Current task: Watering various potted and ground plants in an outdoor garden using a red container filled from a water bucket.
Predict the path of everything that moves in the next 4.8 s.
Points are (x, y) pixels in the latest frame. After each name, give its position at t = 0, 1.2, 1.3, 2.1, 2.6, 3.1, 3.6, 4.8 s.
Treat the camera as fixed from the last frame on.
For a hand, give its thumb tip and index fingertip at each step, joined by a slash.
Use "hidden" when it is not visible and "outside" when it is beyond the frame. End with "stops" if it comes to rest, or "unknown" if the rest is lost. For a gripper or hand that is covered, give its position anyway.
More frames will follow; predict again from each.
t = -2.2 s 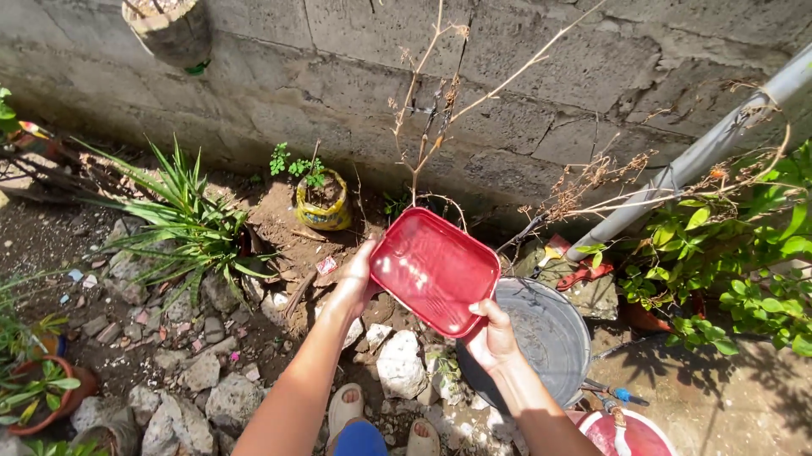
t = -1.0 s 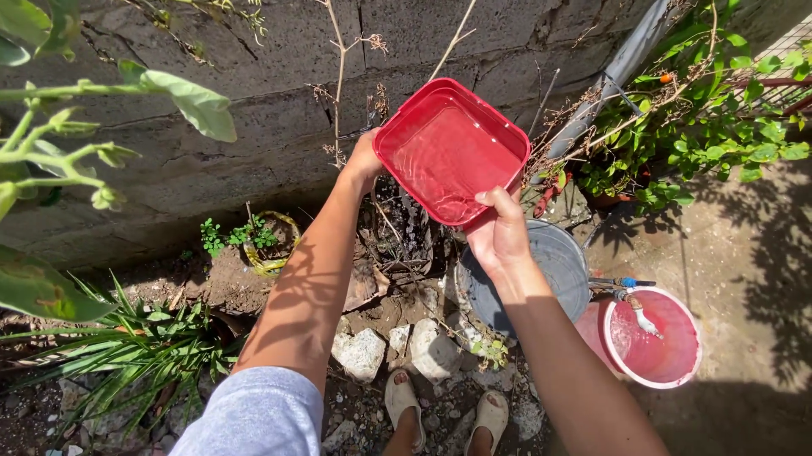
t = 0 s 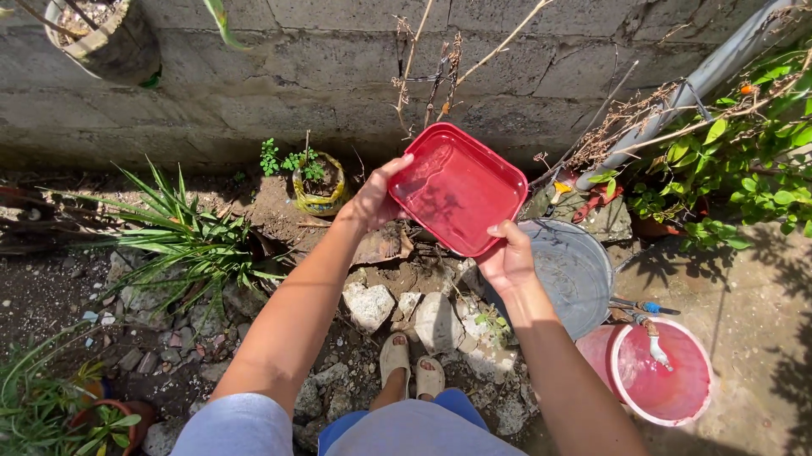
red rectangular plastic container: (458, 189) (355, 261) (339, 260) (199, 250) (120, 204) (65, 162) (85, 172) (154, 199)
left hand: (409, 153)/(423, 166) (289, 260)/(310, 249) (271, 262)/(294, 251) (118, 250)/(162, 240) (107, 218)/(109, 220) (55, 172)/(63, 177) (85, 192)/(94, 196) (83, 191)/(142, 192)
right hand: (492, 229)/(478, 196) (398, 280)/(381, 260) (382, 277)/(365, 257) (236, 256)/(222, 241) (111, 221)/(113, 179) (42, 187)/(50, 143) (67, 193)/(77, 153) (182, 217)/(175, 193)

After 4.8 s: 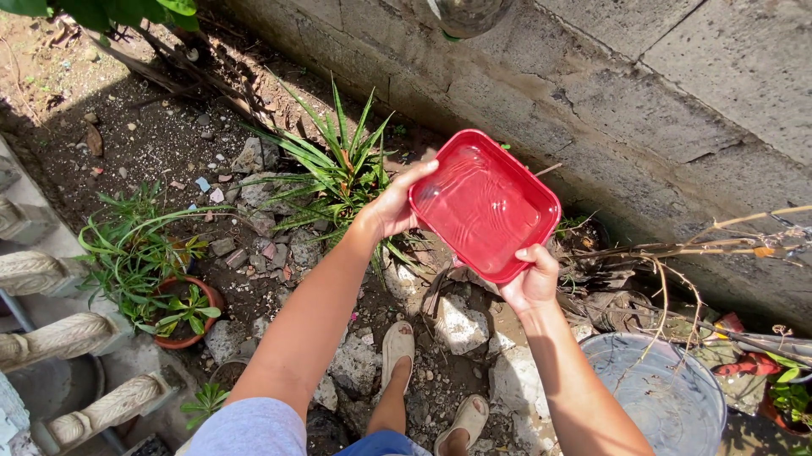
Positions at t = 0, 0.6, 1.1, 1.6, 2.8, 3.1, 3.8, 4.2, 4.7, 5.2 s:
red rectangular plastic container: (485, 205) (593, 321) (708, 421) (806, 452) outside outside outside outside outside outside
left hand: (430, 162)/(449, 175) (559, 277)/(556, 280) (717, 391)/(690, 380) outside/(805, 432) outside outside (809, 379)/outside outside outside outside
right hand: (520, 253)/(507, 210) (677, 357)/(649, 329) (745, 451)/(740, 430) outside outside outside outside outside outside outside

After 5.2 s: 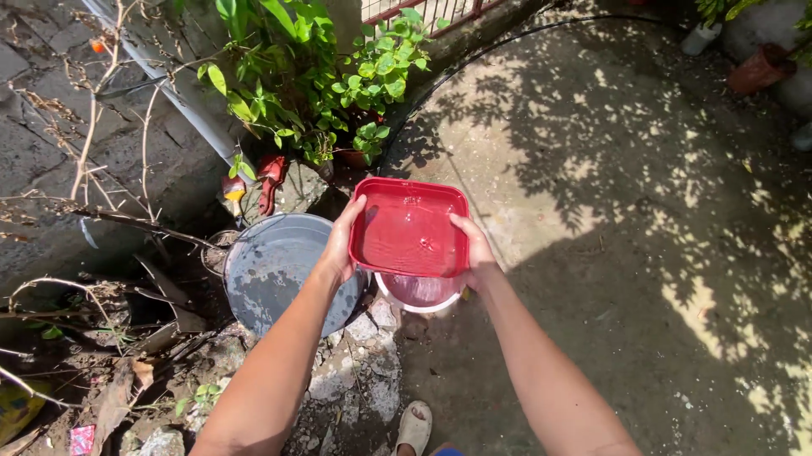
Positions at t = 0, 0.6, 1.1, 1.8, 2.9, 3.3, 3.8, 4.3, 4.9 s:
red rectangular plastic container: (410, 228) (608, 188) (629, 125) (547, 12) outside outside outside outside outside
left hand: (361, 199)/(375, 194) (560, 146)/(570, 158) (591, 87)/(600, 95) outside/(505, 1) outside (308, 7)/(306, 3) outside outside outside/(310, 6)
right hand: (454, 218)/(443, 213) (673, 173)/(639, 170) (672, 116)/(649, 121) outside outside outside outside outside outside

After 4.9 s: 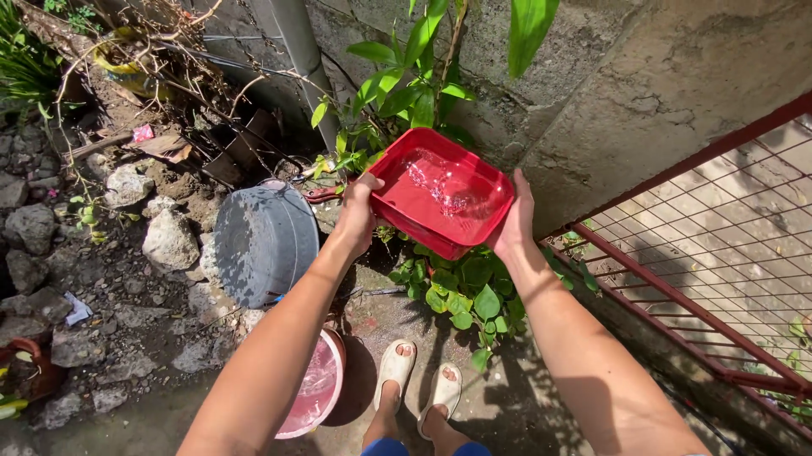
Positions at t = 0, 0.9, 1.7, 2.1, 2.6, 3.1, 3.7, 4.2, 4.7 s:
red rectangular plastic container: (439, 191) (317, 92) (342, 74) (346, 75) (392, 96) (514, 164) (583, 232) (589, 230) (598, 232)
left hand: (375, 179)/(390, 175) (234, 66)/(259, 71) (265, 34)/(288, 36) (274, 37)/(296, 36) (330, 79)/(354, 80) (425, 158)/(455, 163) (511, 219)/(510, 233) (526, 227)/(532, 227) (511, 229)/(518, 223)
right hand: (518, 168)/(483, 170) (393, 92)/(382, 88) (414, 83)/(402, 79) (413, 73)/(396, 73) (453, 82)/(435, 88) (583, 173)/(557, 170) (631, 250)/(631, 228) (635, 251)/(638, 228) (639, 253)/(653, 230)

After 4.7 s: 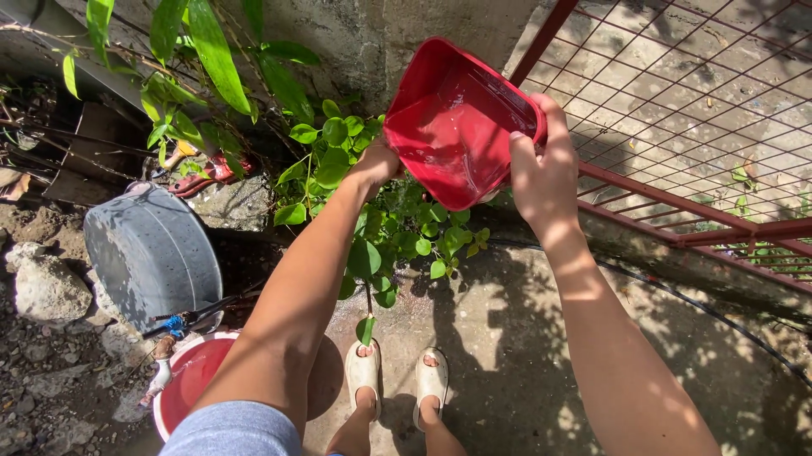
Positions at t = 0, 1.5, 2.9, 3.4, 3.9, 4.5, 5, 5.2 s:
red rectangular plastic container: (463, 123) (333, 107) (327, 67) outside hidden hidden hidden hidden
left hand: (399, 157)/(407, 148) (297, 101)/(267, 55) (206, 4)/(277, 36) outside unknown
right hand: (519, 135)/(531, 97) (393, 146)/(382, 142) (395, 94)/(421, 32) unknown

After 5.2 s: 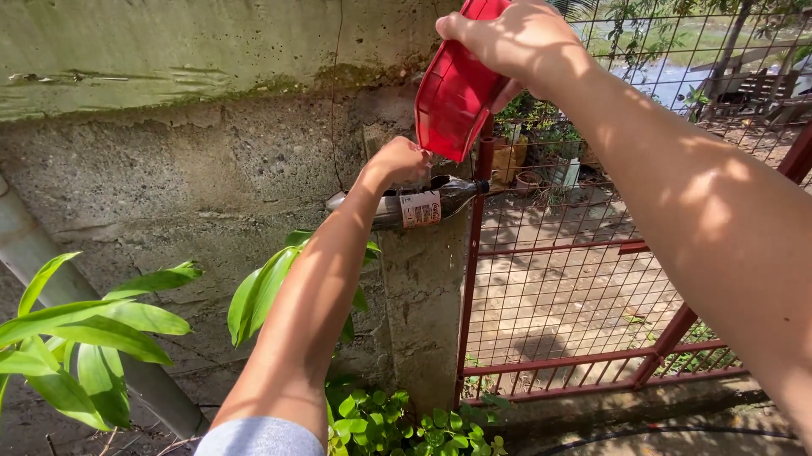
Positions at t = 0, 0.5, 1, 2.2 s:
red rectangular plastic container: (462, 81) (464, 123) (478, 329) outside
left hand: (430, 155)/(427, 172) (424, 163)/(435, 167) (397, 315)/(419, 304) outside
right hand: (450, 25)/(469, 50) (463, 58)/(469, 79) (538, 328)/(530, 323) outside

